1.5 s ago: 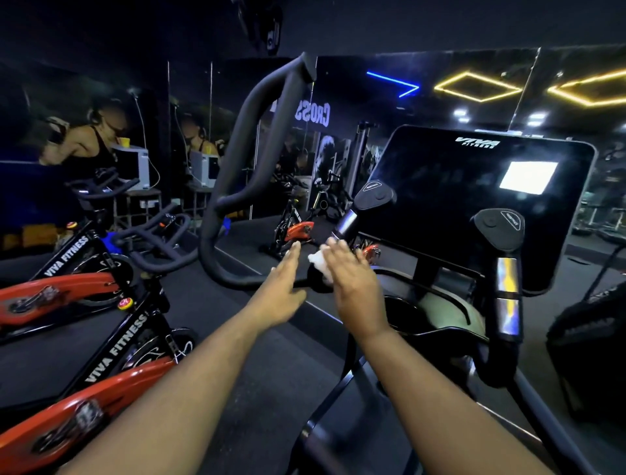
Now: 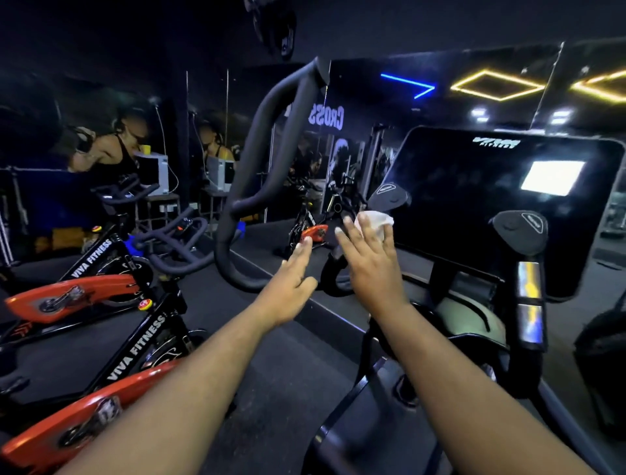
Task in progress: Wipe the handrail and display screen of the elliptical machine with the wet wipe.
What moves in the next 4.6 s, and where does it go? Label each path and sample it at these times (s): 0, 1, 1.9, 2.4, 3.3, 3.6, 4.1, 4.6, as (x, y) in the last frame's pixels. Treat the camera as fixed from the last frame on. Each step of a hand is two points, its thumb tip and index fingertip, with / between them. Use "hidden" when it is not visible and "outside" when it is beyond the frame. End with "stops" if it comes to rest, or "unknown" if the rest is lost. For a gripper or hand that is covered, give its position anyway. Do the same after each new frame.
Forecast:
white wet wipe: (375, 222) (318, 295) outside outside hidden hidden hidden outside
left hand: (309, 279)/(309, 238) (296, 314)/(291, 283) outside outside unknown
right hand: (354, 256)/(342, 227) (317, 324)/(309, 319) outside outside unknown

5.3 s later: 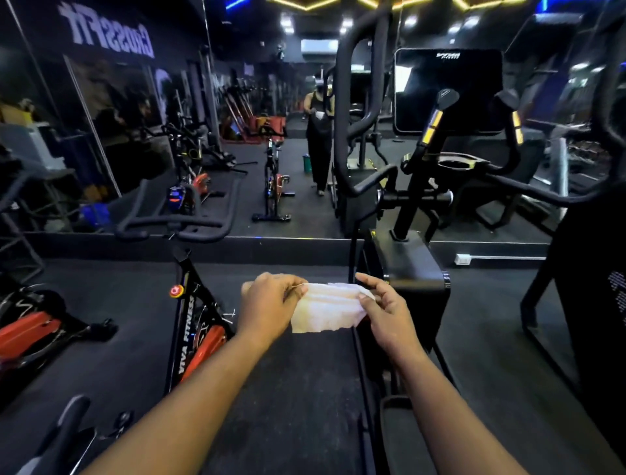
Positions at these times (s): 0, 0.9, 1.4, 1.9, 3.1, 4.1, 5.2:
white wet wipe: (330, 307) (318, 218) (320, 191) (343, 153) (367, 51) (357, 19) (369, 52)
left hand: (303, 284)/(305, 283) (323, 188)/(325, 188) (317, 182)/(322, 180) (323, 132)/(334, 140) (359, 66)/(349, 37) (352, 68)/(341, 38) (351, 68)/(343, 38)
right hand: (361, 299)/(354, 282) (319, 211)/(325, 217) (325, 183)/(325, 178) (355, 148)/(347, 145) (375, 47)/(370, 39) (370, 39)/(363, 12) (378, 68)/(373, 51)

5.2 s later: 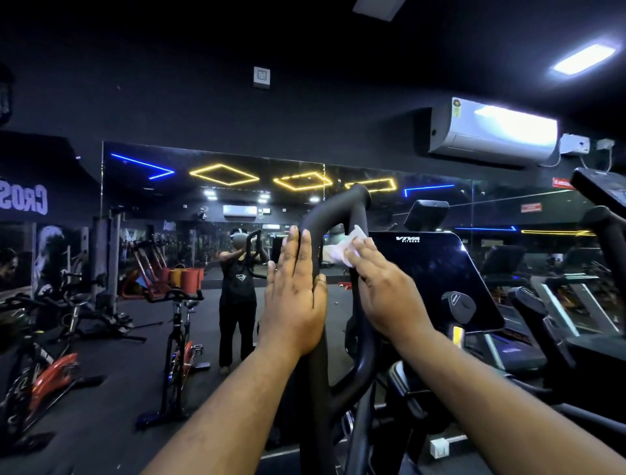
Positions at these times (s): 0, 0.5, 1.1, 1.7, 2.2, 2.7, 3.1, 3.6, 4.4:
white wet wipe: (344, 248) (332, 195) (307, 257) (358, 228) (359, 295) (344, 383) (327, 422) (313, 361) outside
left hand: (320, 275)/(304, 230) (322, 269)/(294, 227) (296, 320)/(272, 277) (335, 277)/(314, 235) (328, 286)/(315, 241) (322, 354)/(303, 303) (309, 374)/(301, 322) (297, 366)/(291, 317) (318, 413)/(330, 363)
right hand: (364, 273)/(351, 247) (342, 232)/(333, 201) (317, 301)/(304, 264) (379, 233)/(372, 210) (378, 340)/(356, 312) (362, 430)/(335, 389) outside/(328, 429) (317, 429)/(300, 379) outside

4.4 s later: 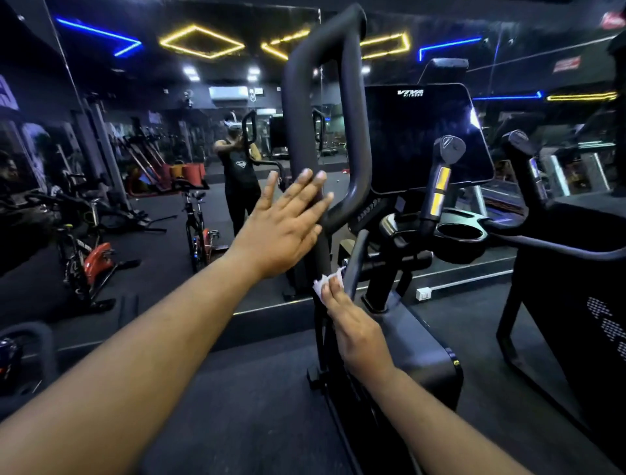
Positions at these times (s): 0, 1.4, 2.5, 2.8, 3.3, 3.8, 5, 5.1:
white wet wipe: (328, 285) (348, 267) (311, 267) (336, 268) (337, 202) (341, 190) (341, 203) (331, 216)
left hand: (316, 227)/(325, 192) (329, 243)/(339, 199) (293, 209)/(288, 170) (300, 217)/(292, 175) (316, 226)/(312, 180) (335, 228)/(325, 175) (334, 232)/(312, 180) (328, 240)/(309, 188)
right hand: (342, 313)/(329, 284) (342, 285)/(340, 265) (314, 286)/(304, 254) (336, 276)/(336, 244) (344, 222)/(337, 194) (355, 205)/(344, 182) (334, 230)/(339, 198) (330, 240)/(327, 211)

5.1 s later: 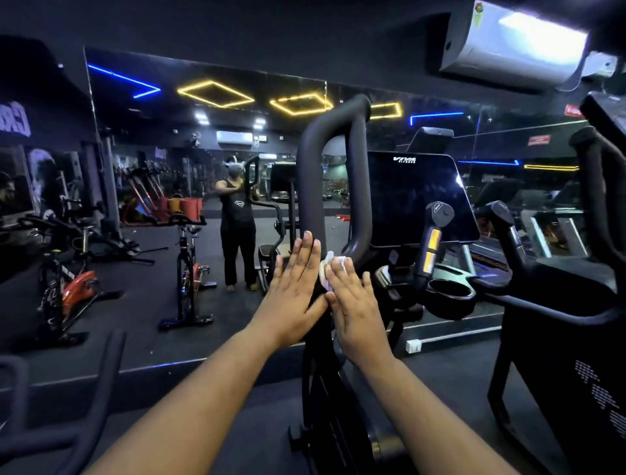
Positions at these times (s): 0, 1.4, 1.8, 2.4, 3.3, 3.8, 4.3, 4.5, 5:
white wet wipe: (334, 268) (278, 292) (287, 277) (287, 308) (369, 350) (349, 297) (378, 349) (406, 354) (435, 356)
left hand: (330, 290)/(316, 241) (265, 293)/(270, 289) (287, 275)/(280, 275) (286, 307)/(282, 315) (320, 340)/(320, 338) unknown
right hand: (332, 291)/(330, 263) (284, 299)/(284, 296) (292, 276)/(286, 276) (290, 296)/(293, 298) (386, 343)/(380, 343) (353, 307)/(352, 297) (387, 335)/(378, 344) (410, 339)/(404, 338) (446, 350)/(445, 350)

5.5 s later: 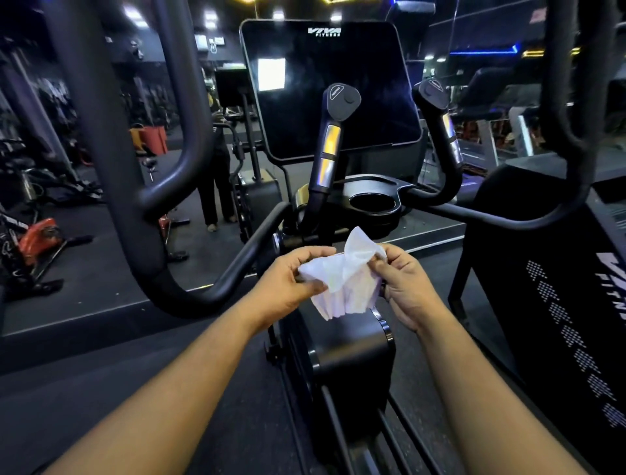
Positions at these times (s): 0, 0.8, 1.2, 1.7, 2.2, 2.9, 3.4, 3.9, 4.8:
white wet wipe: (345, 278) (342, 269) (333, 279) (333, 253) (329, 248) (369, 183) (314, 95) (304, 80) (257, 45)
left hand: (329, 285)/(334, 257) (324, 264)/(320, 247) (328, 263)/(342, 255) (320, 255)/(325, 245) (320, 244)/(322, 237) (290, 170)/(290, 169) (294, 129)/(263, 106) (310, 160)/(257, 109) (312, 150)/(258, 105)
right hand: (368, 259)/(363, 253) (385, 271)/(374, 271) (343, 279)/(342, 246) (343, 252)/(338, 242) (349, 234)/(338, 218) (378, 176)/(380, 174) (309, 97)/(312, 92) (286, 116)/(291, 87) (257, 73)/(246, 44)

